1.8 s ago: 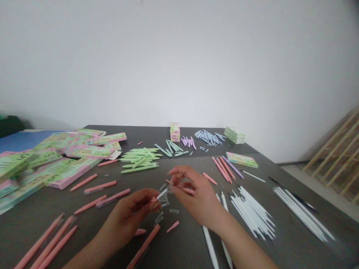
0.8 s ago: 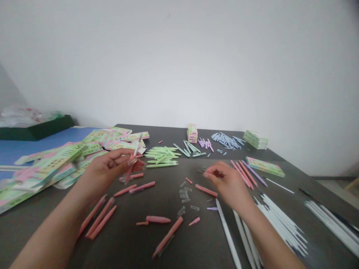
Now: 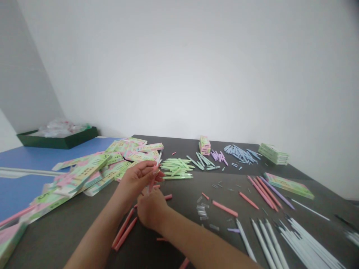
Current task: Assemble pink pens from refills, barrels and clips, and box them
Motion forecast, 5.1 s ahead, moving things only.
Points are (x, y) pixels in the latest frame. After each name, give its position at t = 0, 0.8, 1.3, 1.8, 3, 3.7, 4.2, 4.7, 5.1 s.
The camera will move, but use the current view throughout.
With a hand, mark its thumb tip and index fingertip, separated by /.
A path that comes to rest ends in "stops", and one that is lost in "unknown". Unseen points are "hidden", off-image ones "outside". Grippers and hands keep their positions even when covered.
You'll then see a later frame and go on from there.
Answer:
pink pen barrel with clip and white refill: (154, 173) (184, 195) (203, 212) (196, 206) (197, 206) (196, 206) (193, 205) (196, 204) (180, 199)
pink tapered front barrel: (155, 194) (215, 159) (235, 185) (227, 191) (209, 206) (210, 206) (209, 206) (208, 206) (199, 222)
left hand: (160, 169)/(159, 165) (191, 194)/(191, 192) (211, 217)/(210, 219) (204, 208)/(205, 210) (196, 207)/(200, 208) (197, 207)/(201, 210) (193, 209)/(198, 210) (194, 207)/(204, 198) (180, 178)/(189, 196)
right hand: (139, 206)/(139, 202) (225, 154)/(220, 149) (244, 183)/(239, 177) (234, 189)/(229, 190) (217, 201)/(219, 215) (214, 206)/(210, 209) (212, 210)/(209, 208) (210, 200)/(216, 220) (201, 212)/(196, 237)

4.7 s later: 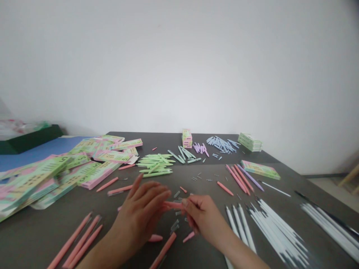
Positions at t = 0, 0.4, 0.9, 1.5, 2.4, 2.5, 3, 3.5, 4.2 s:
pink pen barrel with clip and white refill: (164, 205) (143, 207) (149, 205) (112, 226) (78, 237) (76, 238) (68, 240) (64, 241) hidden
pink tapered front barrel: (178, 205) (166, 231) (164, 242) hidden hidden hidden hidden outside hidden
pink pen barrel with clear clip: (164, 250) (164, 250) (164, 250) (164, 250) (164, 250) (164, 250) (164, 250) outside (160, 250)
left hand: (162, 209)/(172, 198) (144, 180)/(150, 200) (147, 184)/(152, 189) (139, 181)/(149, 192) (46, 227)/(51, 215) (54, 224)/(60, 210) (71, 226)/(82, 206) (79, 229)/(83, 211) (126, 209)/(125, 210)
right hand: (181, 199)/(186, 219) (167, 214)/(163, 242) (160, 227)/(154, 255) (153, 255)/outside (190, 199)/(184, 195) (190, 198)/(185, 194) (191, 200)/(184, 196) (178, 232)/(169, 237) (173, 231)/(165, 233)

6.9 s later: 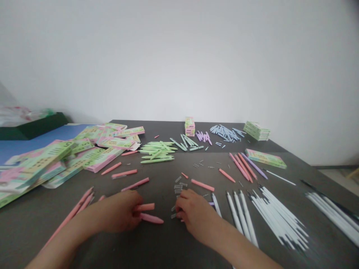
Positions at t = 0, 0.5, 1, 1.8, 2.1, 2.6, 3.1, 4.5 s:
pink pen barrel with clear clip: (143, 208) (145, 183) (144, 184) (144, 202) (142, 213) (144, 216) (149, 211) (158, 191)
small pink plunger: hidden (159, 201) (169, 188) (172, 195) (172, 199) (173, 199) (172, 200) (181, 193)
small clear plastic sleeve: (174, 215) (172, 207) (175, 196) (177, 196) (177, 199) (178, 199) (175, 199) (178, 198)
left hand: (136, 214)/(135, 218) (164, 189)/(162, 193) (166, 184)/(164, 187) (171, 198)/(172, 201) (167, 200)/(172, 203) (165, 202)/(173, 204) (171, 203)/(175, 204) (162, 178)/(168, 184)
right hand: (180, 213)/(177, 216) (173, 203)/(171, 204) (179, 199)/(174, 186) (182, 196)/(177, 199) (181, 197)/(175, 201) (180, 196)/(176, 204) (175, 200)/(172, 207) (181, 193)/(181, 190)

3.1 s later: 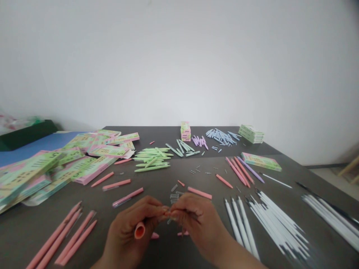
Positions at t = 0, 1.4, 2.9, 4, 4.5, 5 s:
pink pen barrel with clear clip: (140, 229) (152, 204) (149, 197) (170, 211) (169, 212) (162, 209)
small pink plunger: (168, 213) (177, 205) (183, 187) (182, 195) (172, 202) (168, 203)
small clear plastic sleeve: (170, 213) (174, 211) (182, 195) (179, 200) hidden hidden
left hand: (165, 217)/(170, 219) (156, 189)/(163, 195) (152, 196)/(154, 203) (176, 209)/(175, 219) (174, 208)/(176, 221) (165, 202)/(168, 215)
right hand: (170, 213)/(167, 222) (177, 205)/(177, 202) (185, 193)/(182, 191) (183, 199)/(183, 196) (177, 206)/(170, 203) (186, 207)/(168, 187)

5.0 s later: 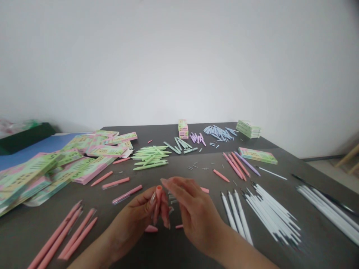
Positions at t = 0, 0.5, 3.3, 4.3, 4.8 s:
pink pen barrel with clear clip: (158, 203) (141, 192) hidden (161, 207) (161, 209)
white pen refill: hidden hidden (247, 191) (171, 191) (168, 201)
left hand: (160, 197)/(164, 209) (144, 182)/(144, 200) unknown
right hand: (181, 201)/(163, 183) (191, 194)/(182, 195) (248, 190)/(247, 195) (167, 200)/(163, 197) (171, 194)/(171, 194)

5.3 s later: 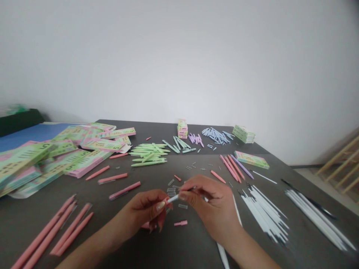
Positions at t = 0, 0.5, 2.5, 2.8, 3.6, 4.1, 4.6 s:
pink pen barrel with clear clip: (163, 204) (165, 208) hidden hidden (155, 204) (86, 183) (72, 186)
white pen refill: (174, 198) (177, 200) hidden (165, 217) (167, 194) (98, 145) (82, 146)

